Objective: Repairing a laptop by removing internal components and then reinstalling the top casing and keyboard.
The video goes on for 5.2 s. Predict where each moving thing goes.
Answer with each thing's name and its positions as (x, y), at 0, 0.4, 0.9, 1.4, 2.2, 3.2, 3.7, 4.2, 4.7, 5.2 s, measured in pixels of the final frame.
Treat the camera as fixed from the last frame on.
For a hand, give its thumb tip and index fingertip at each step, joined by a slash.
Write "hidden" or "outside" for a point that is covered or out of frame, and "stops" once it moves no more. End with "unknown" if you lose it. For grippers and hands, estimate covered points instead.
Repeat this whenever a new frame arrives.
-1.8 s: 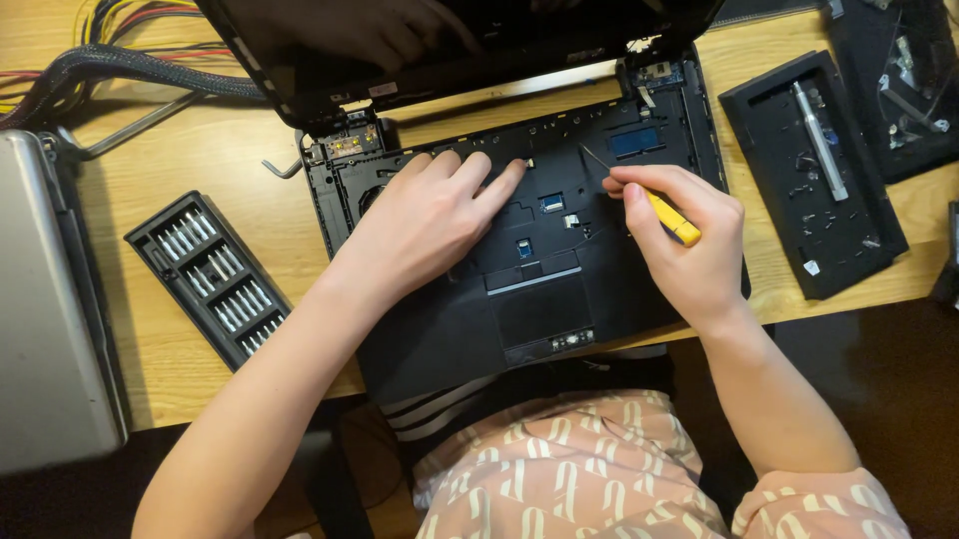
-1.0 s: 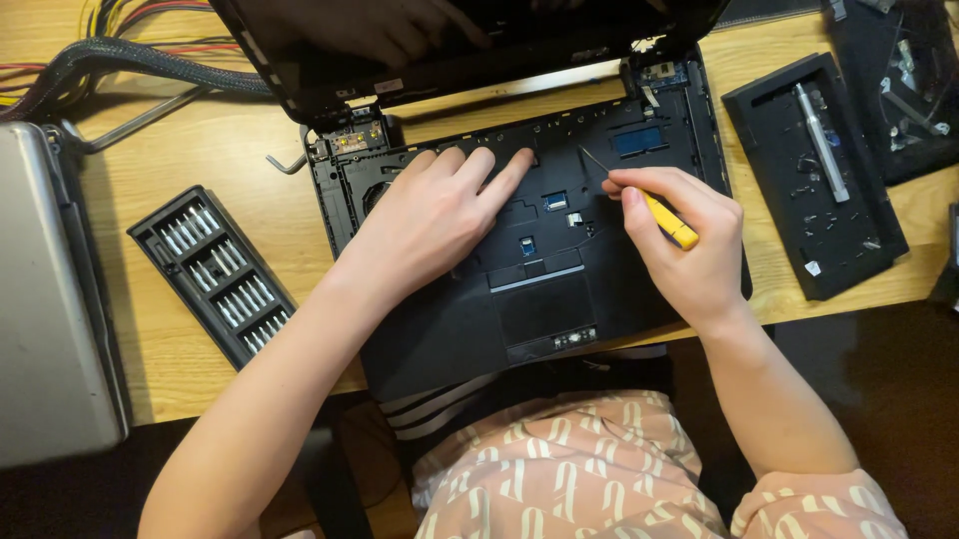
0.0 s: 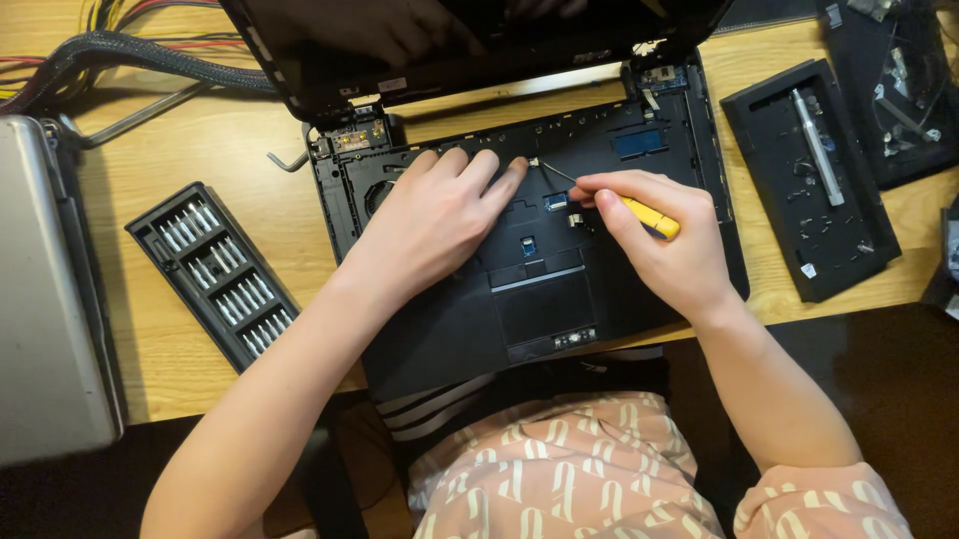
yellow-handled screwdriver: (625, 204) (619, 204) (614, 207) (613, 212) (549, 258) (780, 197) (806, 178) (769, 144) (783, 119) (753, 143)
left hand: (479, 207)/(515, 154) (478, 204)/(514, 153) (478, 204)/(515, 150) (465, 284)/(470, 227) (503, 306)/(486, 248) (539, 345)/(540, 324) (551, 343)/(541, 303) (574, 329)/(551, 292) (589, 123)/(626, 87) (596, 122)/(633, 83)
right hand: (602, 197)/(584, 181) (594, 199)/(580, 183) (591, 203)/(578, 188) (586, 211)/(577, 193) (531, 268)/(518, 241) (764, 200)/(781, 169) (794, 180)/(801, 162) (746, 156)/(812, 88) (758, 126)/(768, 110) (725, 149)/(737, 134)

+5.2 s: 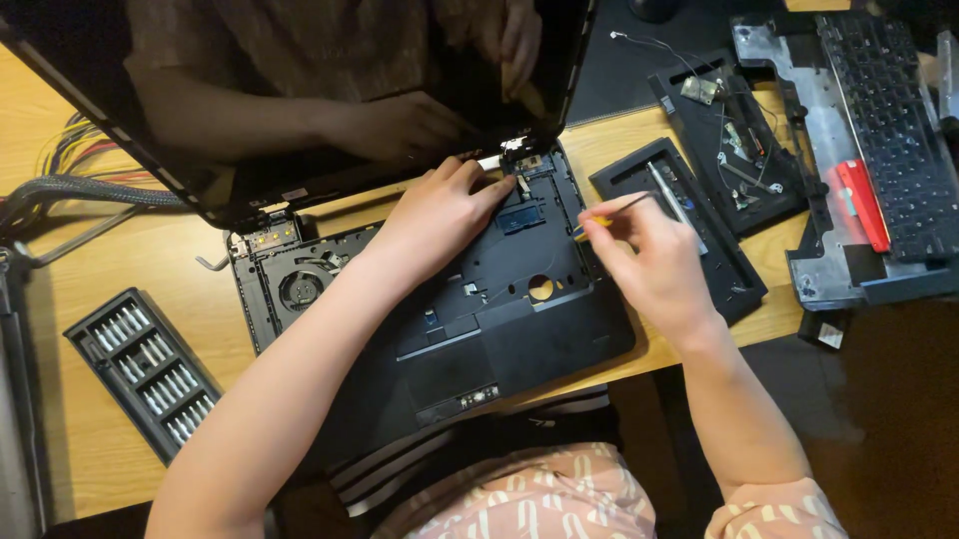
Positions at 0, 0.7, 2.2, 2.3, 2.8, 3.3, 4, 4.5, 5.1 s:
yellow-handled screwdriver: (608, 217) (609, 254) (586, 186) (585, 184) (602, 185) (612, 189) (590, 214) stops
left hand: (485, 212)/(509, 179) (483, 212)/(508, 180) (501, 194)/(497, 185) (501, 195)/(497, 187) (490, 216)/(502, 200) (468, 224)/(498, 195) (474, 225)/(503, 197) (477, 222)/(491, 193) (482, 223)/(483, 202)
right hand: (587, 225)/(595, 211) (597, 266)/(614, 221) (556, 201)/(545, 198) (554, 198)/(544, 199) (569, 198)/(560, 199) (577, 201)/(568, 202) (557, 222)/(549, 219) stops

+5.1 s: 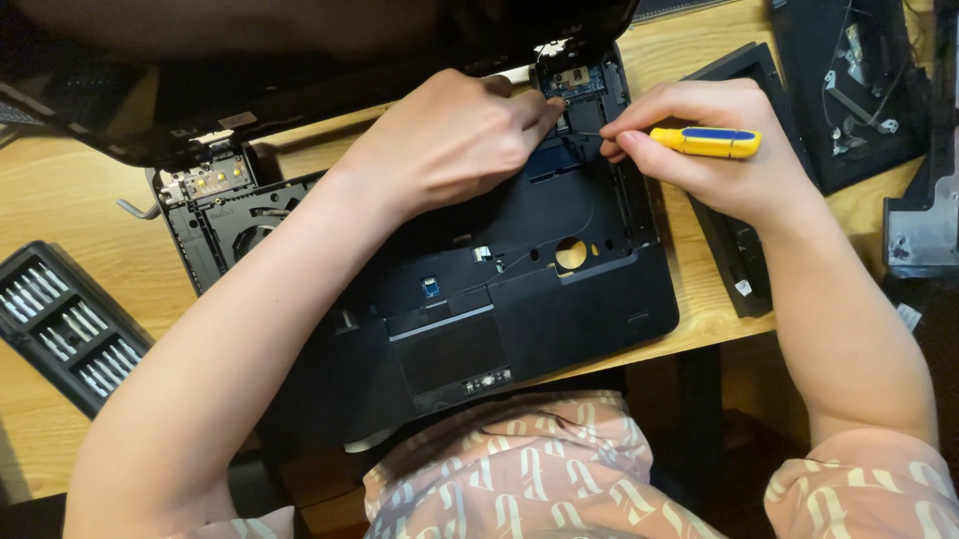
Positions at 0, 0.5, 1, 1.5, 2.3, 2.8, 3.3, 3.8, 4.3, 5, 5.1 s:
yellow-handled screwdriver: (674, 139) (670, 137) (675, 114) (657, 67) (793, 133) (673, 114) (665, 91) (652, 63) (634, 64) (639, 100) (641, 96)
left hand: (534, 131)/(537, 102) (536, 127)/(543, 102) (538, 127)/(538, 104) (534, 131)/(531, 109) (520, 150)/(541, 117) (520, 172)/(547, 109) (521, 170)/(537, 107) (511, 163)/(536, 102) (523, 148)/(542, 95) (622, 116)/(626, 72) (619, 117)/(625, 72)
right hand: (627, 143)/(617, 136) (624, 139)/(614, 132) (623, 120)/(614, 118) (601, 70)/(598, 90) (741, 102)/(701, 138) (626, 101)/(609, 111) (613, 85)/(606, 96) (613, 55)/(610, 61) (589, 72)/(587, 73) (677, 120)/(703, 57) (674, 124)/(711, 48)

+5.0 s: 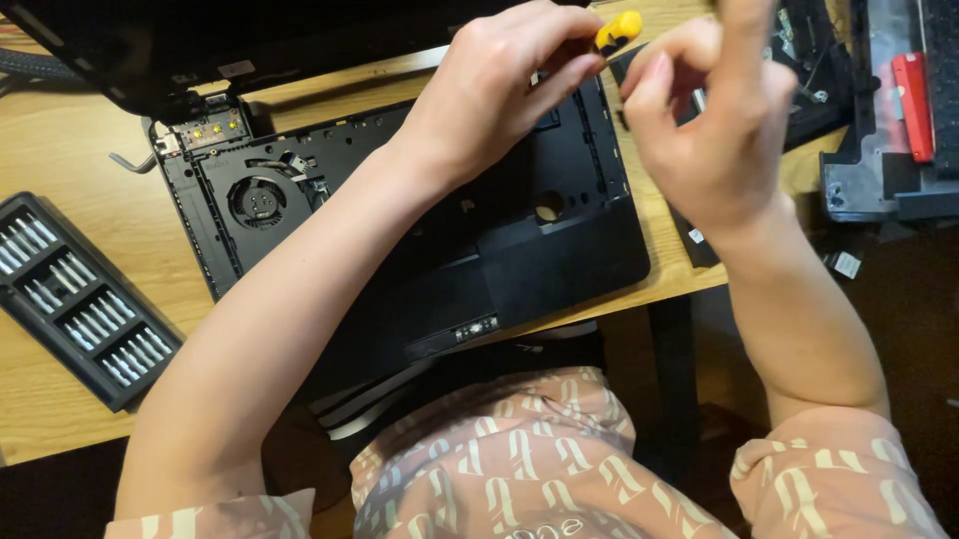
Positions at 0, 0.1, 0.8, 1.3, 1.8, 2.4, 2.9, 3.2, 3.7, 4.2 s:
yellow-handled screwdriver: (611, 37) (612, 35) (718, 44) (635, 126) (655, 115) stops
left hand: (597, 63)/(598, 19) (595, 65)/(598, 21) (532, 88)/(542, 1) (428, 373)/(434, 317) (373, 371)/(384, 333) (331, 380)/(332, 369) (276, 330)/(251, 306) (245, 286)/(231, 263) (214, 218)/(177, 185) (194, 165)/(178, 191)
right hand: (646, 66)/outside (644, 69)/outside (720, 48)/(733, 21) (634, 167)/(634, 147) (574, 297)/(570, 280) (611, 277)/(615, 270) (650, 210)/(660, 187) (636, 206)/(637, 181) stops

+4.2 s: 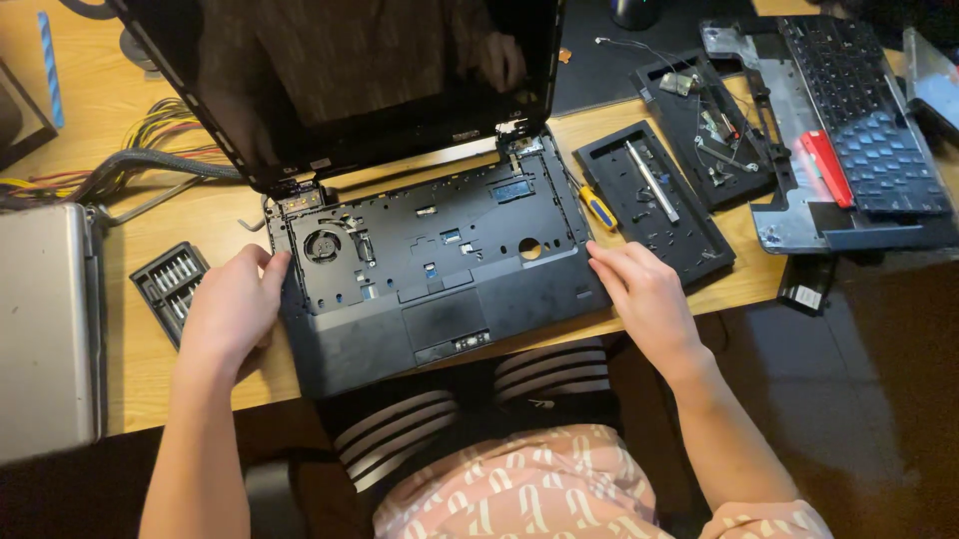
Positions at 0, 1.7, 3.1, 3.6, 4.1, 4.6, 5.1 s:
black laptop keyboard: (863, 115) hidden hidden hidden hidden (550, 222) (431, 281)
left hand: (282, 250)/(269, 272) (466, 345)/(461, 318) (467, 347)/(462, 327) (459, 356)/(468, 330) (466, 346)/(464, 320) (536, 362)/(496, 273) (414, 297)/(415, 262)

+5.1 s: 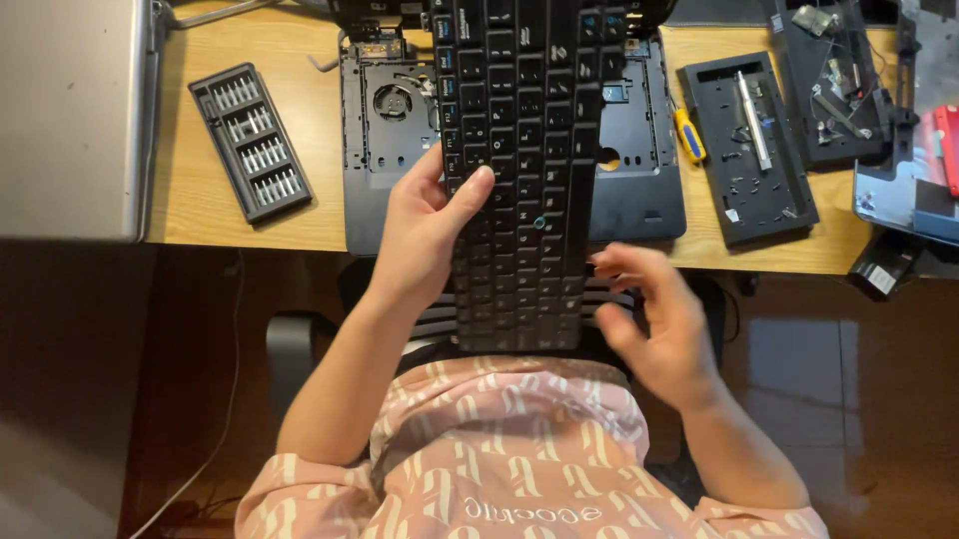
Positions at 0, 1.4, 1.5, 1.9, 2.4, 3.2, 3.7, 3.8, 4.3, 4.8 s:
black laptop keyboard: (521, 157) (675, 216) (632, 214) (566, 276) (567, 276) (529, 88) (528, 76) (501, 74) (539, 76) (512, 76)
left hand: (490, 175)/(497, 141) (480, 229)/(496, 194) (467, 221)/(483, 207) (409, 235)/(421, 258) (425, 226)/(429, 250) (307, 79)/(316, 46) (325, 80)/(355, 70) (325, 77)/(352, 74) (332, 82)/(348, 87) (317, 62)/(342, 63)
right hand: (596, 312)/(611, 251) (807, 244)/(783, 210) (776, 252)/(754, 221) (751, 265)/(731, 276) (753, 258)/(729, 284) (716, 45)/(700, 36) (563, 122)/(559, 99) (565, 105)/(557, 98) (633, 56)/(630, 90) (613, 91)/(606, 92)

